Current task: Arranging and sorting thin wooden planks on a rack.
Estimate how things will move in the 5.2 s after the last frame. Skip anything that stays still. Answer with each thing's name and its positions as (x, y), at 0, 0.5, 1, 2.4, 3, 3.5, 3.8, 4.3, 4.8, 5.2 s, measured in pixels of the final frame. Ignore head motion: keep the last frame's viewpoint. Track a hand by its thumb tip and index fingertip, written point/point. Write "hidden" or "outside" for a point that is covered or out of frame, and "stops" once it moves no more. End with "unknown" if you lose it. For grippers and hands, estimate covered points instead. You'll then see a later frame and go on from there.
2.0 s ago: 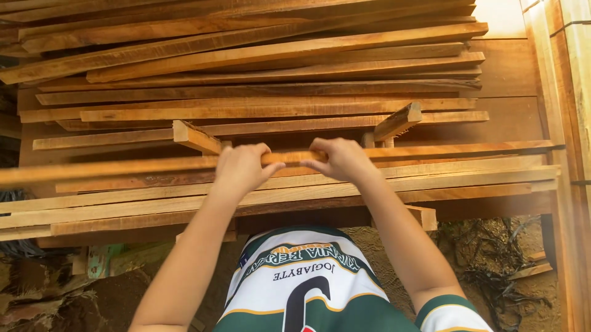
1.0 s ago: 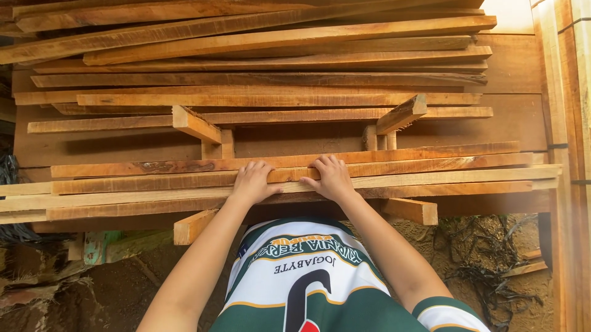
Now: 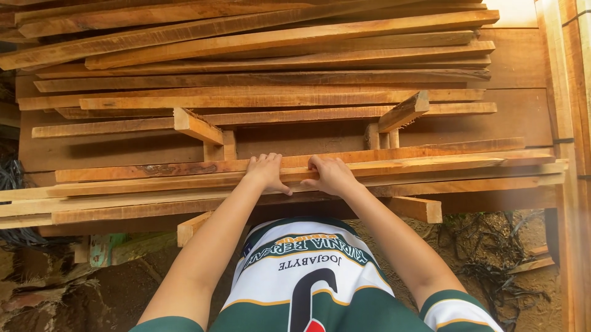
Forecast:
left hand: (291, 194)/(279, 158) (292, 194)/(279, 158) (288, 206)/(282, 167) (297, 194)/(282, 170) (297, 197)/(284, 160) (292, 192)/(284, 158) (292, 194)/(282, 159) (295, 197)/(283, 155) (300, 203)/(286, 157) (294, 200)/(287, 169)
right hand: (306, 182)/(313, 169) (302, 181)/(307, 169) (299, 179)/(304, 167) (305, 181)/(311, 166) (308, 183)/(312, 171) (297, 179)/(299, 169) (294, 181)/(297, 170) (302, 151)/(312, 145) (302, 153)/(312, 153) (302, 180)/(308, 168)

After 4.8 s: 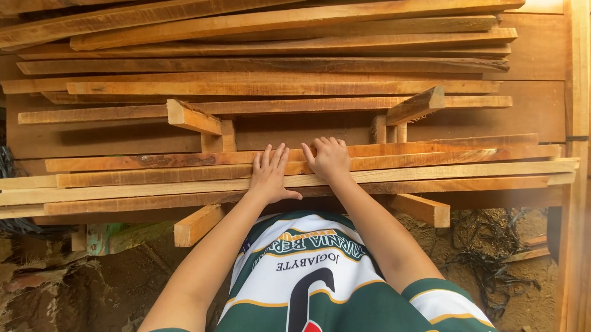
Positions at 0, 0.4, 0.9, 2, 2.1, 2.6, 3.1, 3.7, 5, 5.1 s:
slightly bowed brown wooden plank: (274, 106) (274, 106) (274, 106) (274, 106) (274, 106) (274, 106) (274, 109) (286, 61) (290, 157) (291, 157)
left hand: (300, 199)/(286, 151) (294, 195)/(287, 163) (291, 182)/(284, 161) (294, 201)/(285, 161) (295, 200)/(287, 160) (305, 177)/(285, 161) (244, 121)/(244, 105) (262, 72)/(265, 49) (280, 171)/(270, 147) (282, 175)/(272, 152)
right hand: (303, 147)/(314, 147) (303, 176)/(309, 163) (302, 176)/(307, 163) (294, 151)/(310, 153) (294, 151)/(310, 153) (303, 135)/(309, 118) (317, 120)/(322, 103) (326, 81)/(334, 58) (308, 163)/(317, 148) (308, 163)/(315, 150)

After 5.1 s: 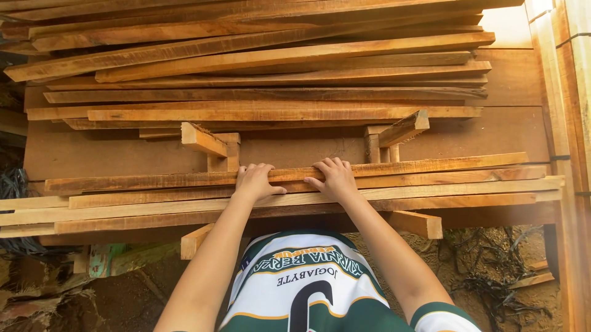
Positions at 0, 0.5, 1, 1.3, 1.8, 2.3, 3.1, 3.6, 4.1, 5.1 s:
right hand: (307, 180)/(314, 167) (304, 182)/(313, 170) (306, 180)/(313, 167) (301, 181)/(306, 169) (299, 182)/(305, 171) (297, 176)/(304, 167) (297, 186)/(299, 168) (294, 181)/(296, 164) (286, 154)/(307, 169) (287, 154)/(304, 166)

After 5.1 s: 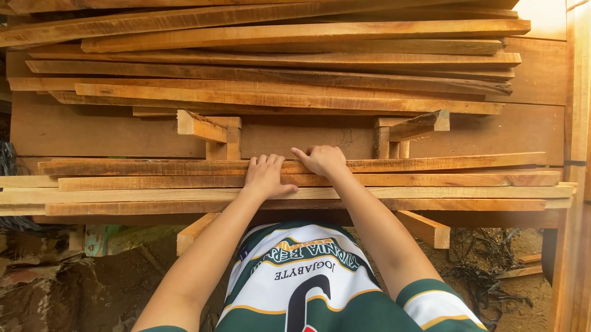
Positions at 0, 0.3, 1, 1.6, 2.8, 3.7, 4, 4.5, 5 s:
left hand: (295, 189)/(281, 160) (299, 191)/(285, 159) (299, 180)/(287, 163) (294, 185)/(284, 166) (307, 198)/(288, 157) (268, 223)/(270, 213) (251, 225)/(251, 222) (246, 189)/(249, 200) (248, 188)/(249, 201)
right hand: (293, 150)/(309, 161) (294, 150)/(315, 162) (299, 157)/(306, 157) (303, 179)/(310, 164) (299, 153)/(320, 168) (339, 218)/(340, 204) (362, 224)/(356, 223) (371, 191)/(360, 199) (374, 189)/(366, 196)

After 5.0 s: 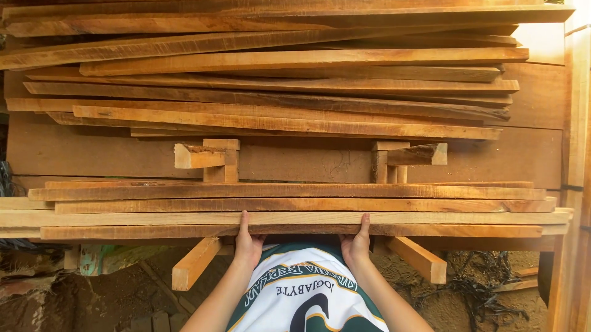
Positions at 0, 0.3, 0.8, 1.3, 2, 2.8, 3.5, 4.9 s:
orange-brown wooden plank: (301, 204) (300, 205) (298, 180) (300, 183) (301, 184) (298, 184) (318, 194) (318, 194)
slightly bowed brown wooden plank: (289, 190) (288, 191) (285, 167) (289, 170) (290, 171) (286, 170) (307, 181) (307, 181)
bundle of thin wooden planks: (292, 219) (291, 220) (289, 195) (291, 198) (291, 199) (289, 198) (305, 210) (305, 210)
left hand: (243, 207)/(245, 217) (244, 208)/(245, 219) (243, 182)/(244, 197) (283, 217)/(276, 165) (283, 216)/(283, 168) (283, 216)/(285, 169) (283, 214)/(283, 167) (337, 220)/(307, 186)
right hand: (370, 209)/(362, 215) (369, 206)/(362, 213) (365, 188)/(355, 200) (306, 222)/(309, 176) (286, 164)/(309, 172) (282, 155)/(308, 160) (287, 217)/(302, 181) (390, 211)/(396, 187)

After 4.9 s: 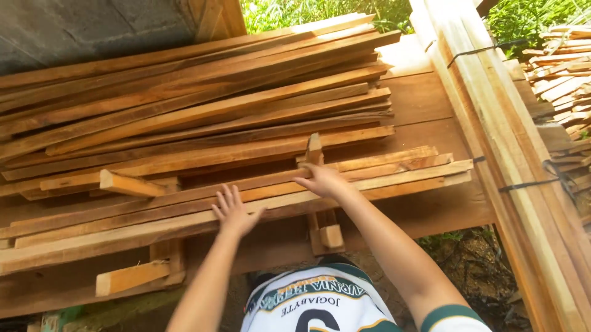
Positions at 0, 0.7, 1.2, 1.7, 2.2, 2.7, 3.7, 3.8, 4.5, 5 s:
left hand: (265, 208)/(234, 185) (293, 195)/(255, 178) (297, 185)/(275, 182) (391, 182)/(362, 148) (376, 193)/(362, 156) (375, 193)/(360, 156) (376, 192)/(361, 160) (376, 192)/(362, 159) stops
right hand: (294, 181)/(303, 166) (336, 195)/(346, 162) (366, 186)/(376, 163) (427, 163)/(445, 150) (432, 155)/(435, 147) (412, 155)/(424, 143) (397, 166)/(404, 150) (405, 162)/(408, 150) (411, 167)/(416, 155) (418, 162)/(421, 163)

